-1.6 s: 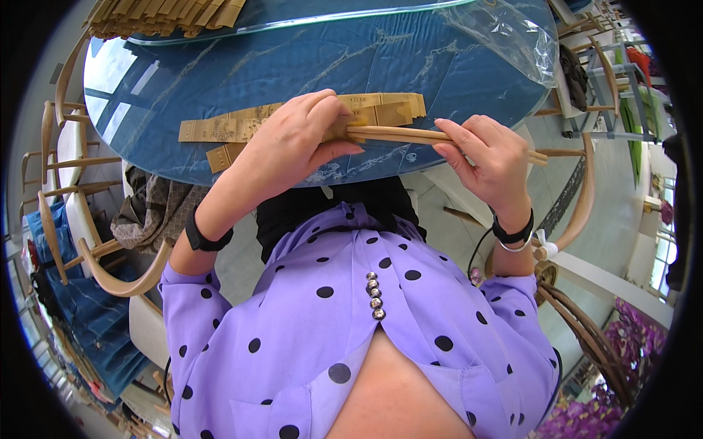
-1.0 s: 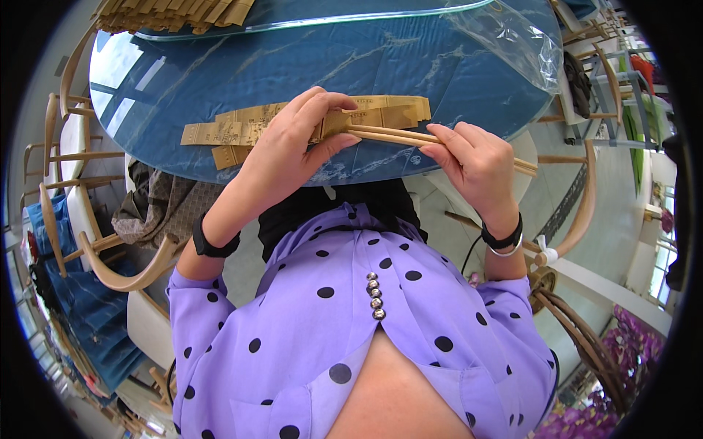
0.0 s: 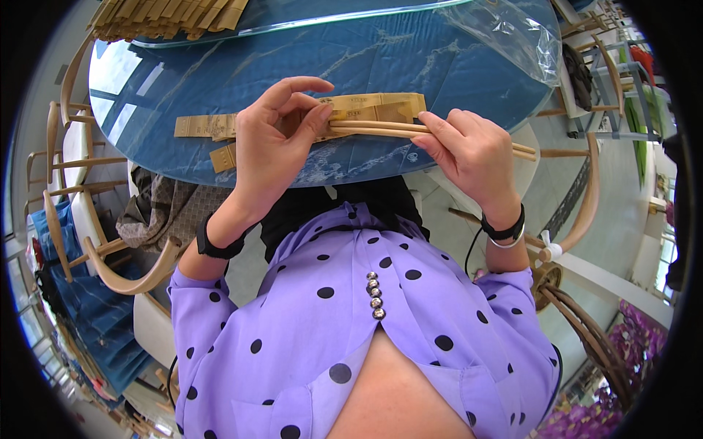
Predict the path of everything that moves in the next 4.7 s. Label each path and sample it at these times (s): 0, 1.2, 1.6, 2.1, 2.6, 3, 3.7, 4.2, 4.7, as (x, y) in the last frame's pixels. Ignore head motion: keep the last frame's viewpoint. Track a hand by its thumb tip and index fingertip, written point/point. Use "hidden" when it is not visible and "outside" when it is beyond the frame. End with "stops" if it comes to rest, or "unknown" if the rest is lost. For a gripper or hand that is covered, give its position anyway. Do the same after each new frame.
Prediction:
pair of wooden chopsticks: (428, 133) (434, 136) (422, 143) (421, 158) (414, 165) (408, 165) (401, 163) (373, 149) (369, 154)
gold paper chopstick sleeve: (255, 125) (287, 85) (274, 95) (274, 96) (270, 99) (269, 104) (273, 97) (257, 94) (246, 108)
left hand: (328, 107)/(329, 87) (317, 138)/(313, 135) (323, 123)/(328, 125) (335, 125)/(341, 134) (318, 128)/(331, 145) (321, 133)/(321, 146) (319, 125)/(323, 146) (316, 128)/(316, 147) (309, 128)/(313, 141)
right hand: (411, 142)/(429, 121) (367, 119)/(364, 106) (363, 124)/(359, 117) (354, 126)/(362, 129) (347, 135)/(362, 147) (347, 137)/(363, 150) (348, 140)/(353, 99) (367, 149)/(380, 164) (362, 152)/(378, 176)

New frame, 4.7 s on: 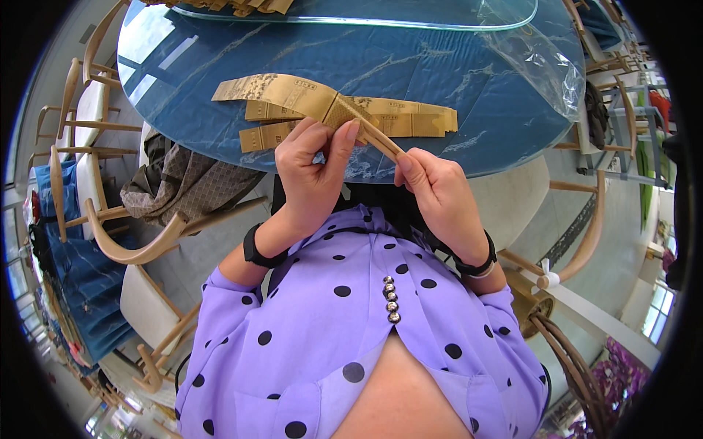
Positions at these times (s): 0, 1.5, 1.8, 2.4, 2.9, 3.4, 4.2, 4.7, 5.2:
pair of wooden chopsticks: (402, 158) (389, 166) (375, 148) stops
gold paper chopstick sleeve: (290, 91) (262, 98) (226, 95) (250, 89) (253, 83) (255, 80) (276, 86) (278, 94) (287, 100)
left hand: (351, 123)/(351, 136) (302, 107)/(328, 116) (249, 95)/(282, 100) (292, 96)/(324, 108) (294, 98)/(328, 103) (307, 105)/(337, 111) (300, 97)/(331, 99) (286, 97)/(321, 104) (281, 98)/(321, 105)
right hand: (398, 154)/(406, 181) (385, 175)/(393, 171) (437, 196)/(446, 177) (448, 193)/(450, 177) (430, 199)/(443, 187) (428, 199)/(440, 191) (430, 194)/(441, 188) (427, 195)/(439, 189) (422, 194)/(435, 188)

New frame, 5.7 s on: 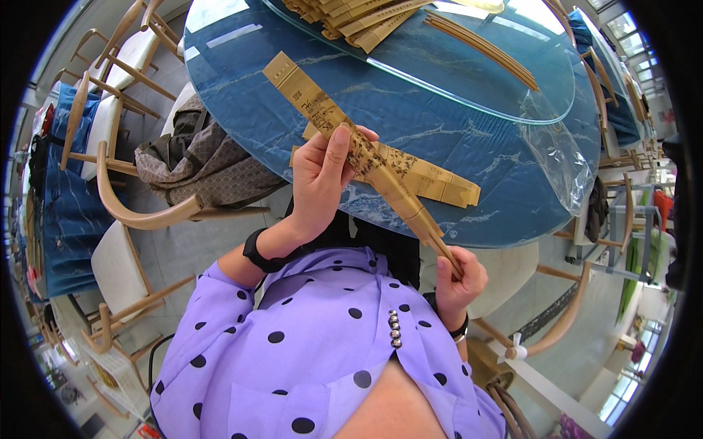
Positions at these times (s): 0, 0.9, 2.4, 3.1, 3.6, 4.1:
pair of wooden chopsticks: (404, 202) (406, 201) (408, 197) (392, 197) (398, 195) (387, 187)
gold paper chopstick sleeve: (358, 148) (377, 161) (387, 175) (369, 169) (376, 165) (371, 157)
left hand: (347, 132)/(372, 145) (365, 144)/(384, 158) (344, 130)/(357, 140) (310, 112)/(328, 136) (333, 121)/(350, 150) (324, 104)/(344, 128)
right hand: (435, 253)/(446, 249) (437, 249)/(450, 245) (476, 262)/(471, 235) (455, 261)/(449, 273) (454, 262)/(447, 273) (413, 276)/(426, 264)

